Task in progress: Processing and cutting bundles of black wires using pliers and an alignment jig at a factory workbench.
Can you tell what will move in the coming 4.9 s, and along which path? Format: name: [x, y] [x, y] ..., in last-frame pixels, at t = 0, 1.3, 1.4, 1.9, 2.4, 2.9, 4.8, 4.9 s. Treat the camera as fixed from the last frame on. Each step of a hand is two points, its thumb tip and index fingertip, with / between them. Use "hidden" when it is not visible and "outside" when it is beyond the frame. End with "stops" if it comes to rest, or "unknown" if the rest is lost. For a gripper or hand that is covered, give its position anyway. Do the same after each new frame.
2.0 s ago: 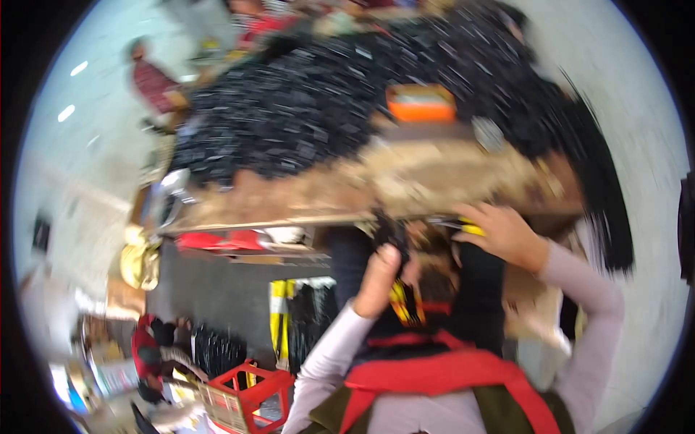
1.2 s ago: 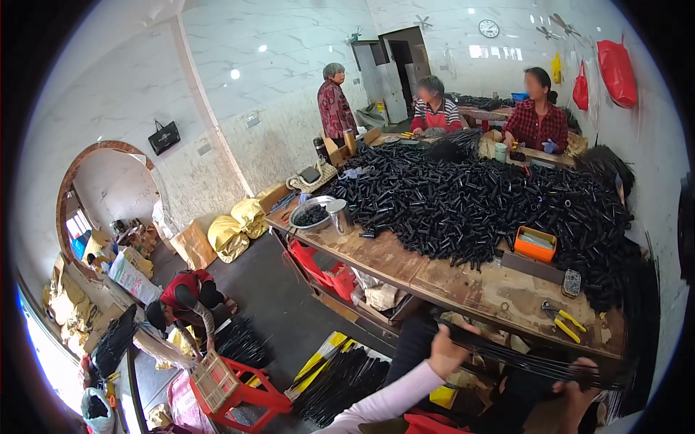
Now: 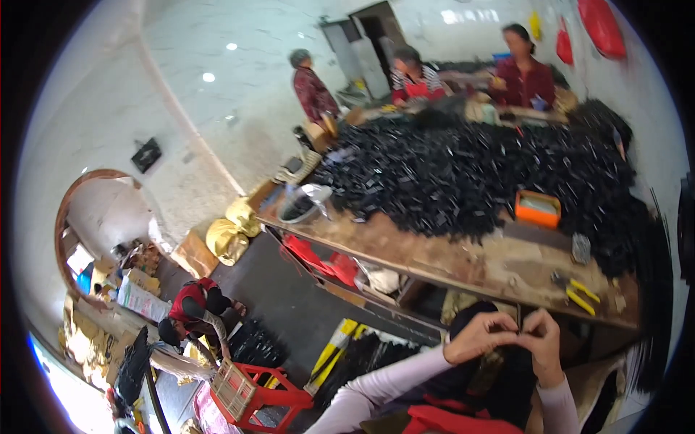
wired bundle of black ribs: [510, 358] [519, 339] [513, 336] [523, 338] [530, 348] [513, 360] stops
black plastic runner tube: hidden hidden hidden [615, 264] [573, 299] [552, 323] [547, 336] [547, 336]
left hand: [513, 338]/[514, 333] [521, 343]/[524, 335] [515, 333]/[517, 325] [525, 334]/[525, 327] [550, 338]/[562, 321] [535, 349]/[549, 331] [532, 345]/[536, 340] [532, 346]/[537, 340]
right hand: [514, 338]/[531, 331] [560, 324]/[563, 299] [583, 303]/[578, 302] [613, 264]/[617, 261] [582, 302]/[572, 292] [560, 324]/[556, 319] [547, 347]/[556, 336] [547, 348]/[556, 336]

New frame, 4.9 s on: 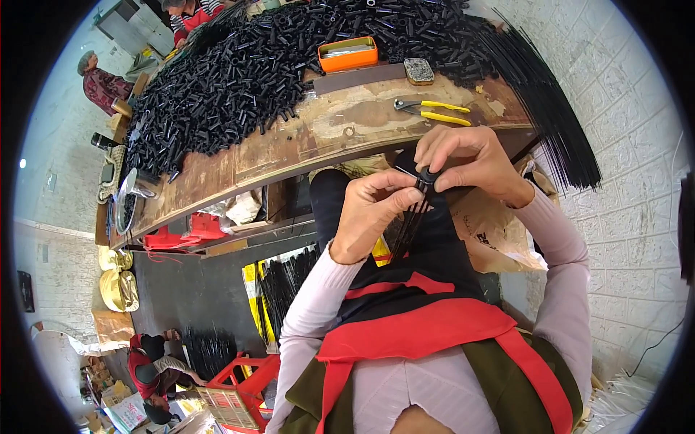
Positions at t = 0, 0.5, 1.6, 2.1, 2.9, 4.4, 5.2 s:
yellow-handled pliers: [429, 110] [429, 110] [429, 110] [429, 110] [435, 104] [421, 210] [414, 179]
wired bundle of black ribs: [408, 225] [402, 216] [364, 202] [363, 207] [372, 172] [375, 245] [367, 221]
black plastic runner tube: [427, 176] [404, 160] [331, 135] [326, 145] [349, 141] [365, 205] [351, 179]
left hand: [416, 195]/[419, 186] [405, 185]/[395, 173] [338, 146]/[335, 125] [344, 148]/[338, 135] [370, 141]/[364, 135] [382, 222]/[393, 186] [374, 191]/[383, 165]
right hand: [436, 189]/[439, 171] [409, 174]/[409, 158] [352, 192]/[357, 192] [347, 193]/[354, 191] [435, 118]/[438, 104] [442, 228]/[426, 196] [430, 197]/[421, 165]

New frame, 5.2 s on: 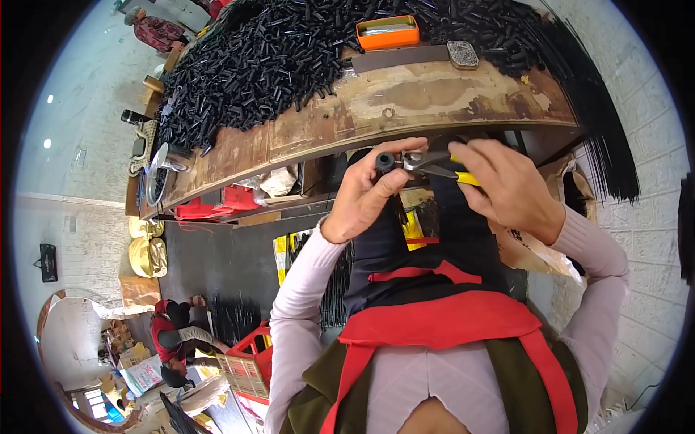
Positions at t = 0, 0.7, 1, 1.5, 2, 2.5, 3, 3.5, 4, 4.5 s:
yellow-handled pliers: [451, 168] [446, 181] [449, 182] [464, 58] [454, 46] [474, 28] [457, 98] [482, 167] [484, 173] [446, 163]
wired bundle of black ribs: [399, 208] [402, 210] [402, 209] [404, 172] [410, 170] [407, 194] [404, 207] [414, 218] [414, 215] [399, 208]
black plastic runner tube: [384, 163] [387, 174] [390, 177] [385, 134] [403, 134] [398, 151] [395, 154] [415, 166] [419, 165] [387, 150]
left hand: [408, 178]/[419, 150] [410, 186]/[408, 174] [412, 187]/[405, 181] [391, 133]/[404, 126] [411, 132]/[423, 134] [404, 153]/[417, 136] [388, 154]/[411, 133] [401, 163]/[438, 152] [410, 163]/[442, 149] [374, 150]/[411, 137]
right hand: [466, 188]/[459, 154] [451, 198]/[452, 184] [450, 206]/[460, 199] [478, 75]/[473, 65] [468, 62]/[466, 57] [467, 44]/[470, 49] [439, 132]/[434, 132] [442, 175]/[442, 162] [444, 173]/[445, 164] [455, 180]/[454, 178]

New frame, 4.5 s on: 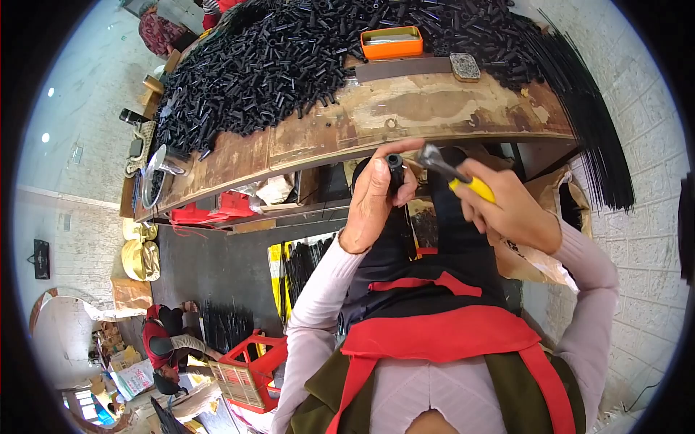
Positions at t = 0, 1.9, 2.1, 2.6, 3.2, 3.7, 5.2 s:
yellow-handled pliers: [458, 177] [491, 102] [501, 99] [502, 112] stops
wired bundle of black ribs: [404, 219] [263, 271] [304, 228] hidden hidden hidden hidden
loose bundle of black ribs: hidden hidden hidden hidden [591, 102] [612, 80] [318, 52]
left hand: [383, 161]/[417, 149] [219, 195]/[228, 189] [291, 229]/[290, 221] [333, 224]/[332, 211] [401, 225]/[407, 212] [403, 233]/[410, 222] [331, 60]/[347, 67]
right hand: [459, 193]/[458, 190] [500, 110]/[501, 93] [508, 112]/[504, 95] [558, 130]/[558, 129] [590, 104]/[591, 104] [603, 79]/[606, 85] outside

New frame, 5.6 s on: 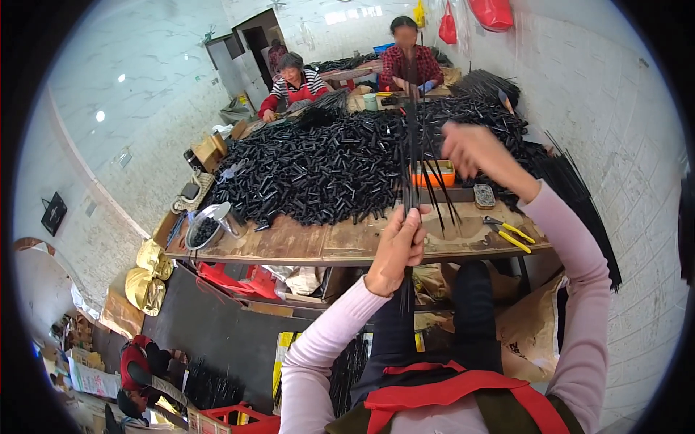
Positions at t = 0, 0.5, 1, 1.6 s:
loose bundle of black ribs: [410, 190] [446, 218] [433, 222] [416, 217]
left hand: [418, 212]/[431, 214] [434, 211]/[463, 217] [437, 232]/[447, 218] [427, 224]/[434, 215]
right hand: [447, 129]/[449, 155] [448, 120]/[431, 127] [466, 283]/[473, 284] [524, 196]/[518, 202]

